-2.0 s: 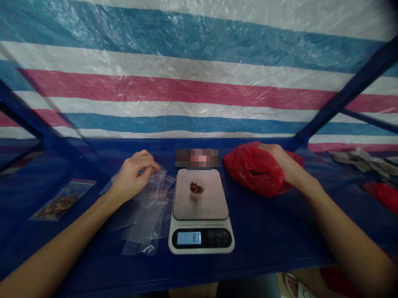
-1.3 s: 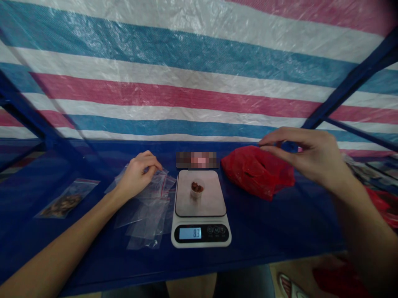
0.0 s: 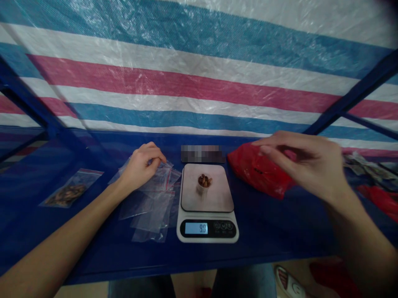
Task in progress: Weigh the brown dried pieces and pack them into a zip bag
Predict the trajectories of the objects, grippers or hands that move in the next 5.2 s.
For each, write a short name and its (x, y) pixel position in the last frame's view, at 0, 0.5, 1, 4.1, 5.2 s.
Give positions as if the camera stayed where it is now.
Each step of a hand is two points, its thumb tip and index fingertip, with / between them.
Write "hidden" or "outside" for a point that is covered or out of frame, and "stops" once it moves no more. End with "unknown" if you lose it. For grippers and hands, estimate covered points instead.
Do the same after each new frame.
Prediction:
clear zip bag: hidden hidden hidden (166, 175) (164, 164)
left hand: (157, 157)/(165, 164) (160, 157)/(167, 164) (159, 157)/(167, 165) (158, 157)/(166, 164) (166, 154)/(161, 156)
right hand: (261, 148)/(253, 148) (263, 173)/(254, 173) (257, 169)/(252, 175) (262, 166)/(257, 169) (221, 144)/(213, 142)

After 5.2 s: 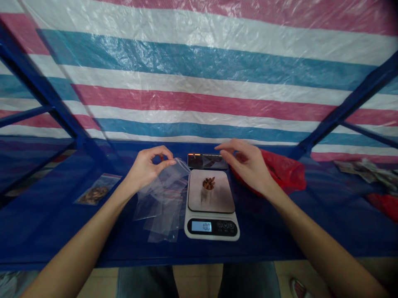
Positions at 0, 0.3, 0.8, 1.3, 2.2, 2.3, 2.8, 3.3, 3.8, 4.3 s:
clear zip bag: (174, 170) (179, 165) (200, 127) (200, 137) (208, 129) (206, 129) (200, 126) (195, 142) (190, 156) (186, 169)
left hand: (176, 161)/(171, 163) (181, 154)/(176, 154) (208, 119)/(193, 130) (194, 136)/(191, 140) (205, 135)/(218, 116) (203, 131)/(215, 117) (203, 131)/(205, 130) (198, 139)/(204, 135) (199, 145)/(199, 145) (186, 164)/(188, 163)
right hand: (221, 152)/(214, 151) (191, 155)/(189, 156) (201, 127)/(202, 131) (205, 134)/(204, 128) (205, 128)/(210, 124) (207, 126)/(211, 118) (208, 128)/(196, 131) (206, 143)/(197, 148) (216, 149)/(201, 155) (224, 184)/(221, 171)

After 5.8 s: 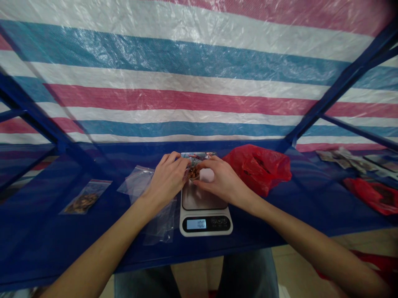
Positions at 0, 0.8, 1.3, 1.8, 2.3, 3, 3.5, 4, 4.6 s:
small clear plastic cup: (205, 175) (188, 164) (179, 162) (174, 156) (223, 150) (228, 181) hidden hidden hidden
clear zip bag: (187, 172) (182, 168) (179, 168) (177, 169) (174, 170) (167, 168) (198, 186) (209, 189) (208, 176)
portion of brown dried pieces: (195, 173) (183, 164) (180, 166) (177, 169) (173, 173) (166, 168) (185, 181) (210, 198) (210, 184)
right hand: (194, 180)/(195, 174) (185, 169)/(184, 159) (187, 158)/(177, 160) (178, 152)/(173, 156) (221, 154)/(225, 154) (229, 189)/(231, 189) (219, 182)/(220, 185) (220, 175)/(225, 189) (216, 166)/(215, 175)

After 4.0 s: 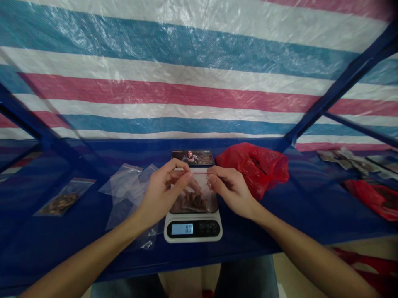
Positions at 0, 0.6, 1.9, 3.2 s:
clear zip bag: (195, 192) (196, 177) (195, 202) (191, 201)
portion of brown dried pieces: (195, 202) (197, 185) (196, 212) (188, 209)
left hand: (195, 174)/(189, 176) (185, 164)/(186, 169) (195, 182)/(194, 196) (193, 181)/(193, 192)
right hand: (208, 176)/(214, 192) (204, 166)/(204, 176) (196, 181)/(203, 197) (202, 184)/(203, 198)

